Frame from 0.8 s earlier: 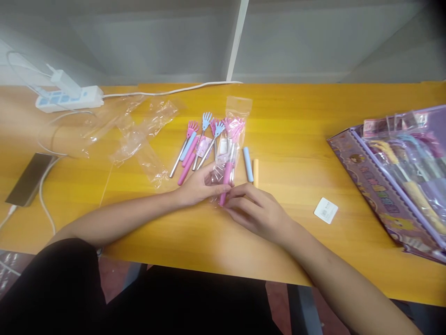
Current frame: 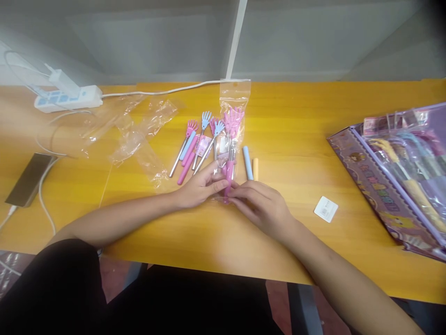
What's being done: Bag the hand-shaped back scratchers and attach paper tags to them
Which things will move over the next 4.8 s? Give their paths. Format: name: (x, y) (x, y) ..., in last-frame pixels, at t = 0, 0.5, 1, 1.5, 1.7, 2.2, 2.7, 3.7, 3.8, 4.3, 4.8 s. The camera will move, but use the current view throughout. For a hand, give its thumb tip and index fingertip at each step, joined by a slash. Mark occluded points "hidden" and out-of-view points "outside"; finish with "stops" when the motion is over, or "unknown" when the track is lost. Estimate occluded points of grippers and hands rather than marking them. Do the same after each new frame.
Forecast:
pink back scratcher in a clear plastic bag: (231, 147) (232, 145) (231, 142) (227, 141) (232, 135) (235, 139) (243, 152) (231, 170) (231, 172) (232, 176) (231, 181)
white paper tag: (325, 209) (325, 209) (325, 209) (325, 209) (325, 209) (325, 209) (325, 209) (325, 209) (325, 209) (325, 208) (305, 164)
left hand: (230, 183)/(236, 165) (230, 186)/(236, 157) (232, 202)/(237, 166) (231, 195)/(236, 166) (231, 197)/(238, 165) (233, 198)/(240, 171) (235, 206)/(238, 198) (233, 204)/(231, 196) (232, 203)/(227, 197) (233, 205)/(228, 200) (230, 197)/(225, 206)
right hand: (232, 201)/(228, 197) (233, 195)/(232, 188) (233, 192)/(238, 184) (239, 189)/(246, 195) (231, 197)/(236, 198) (231, 195)/(238, 202) (231, 206)/(230, 212) (296, 189)/(303, 180) (313, 196)/(321, 179) (323, 215)/(324, 197) (279, 166)/(286, 174)

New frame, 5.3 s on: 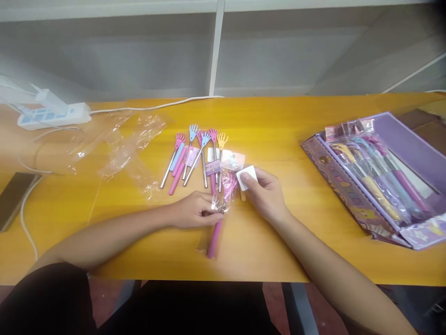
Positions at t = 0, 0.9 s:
pink back scratcher in a clear plastic bag: (223, 207) (223, 229)
white paper tag: (247, 177) (232, 191)
left hand: (224, 218)/(213, 223) (211, 185)/(213, 180)
right hand: (242, 174)/(239, 182) (229, 191)/(225, 194)

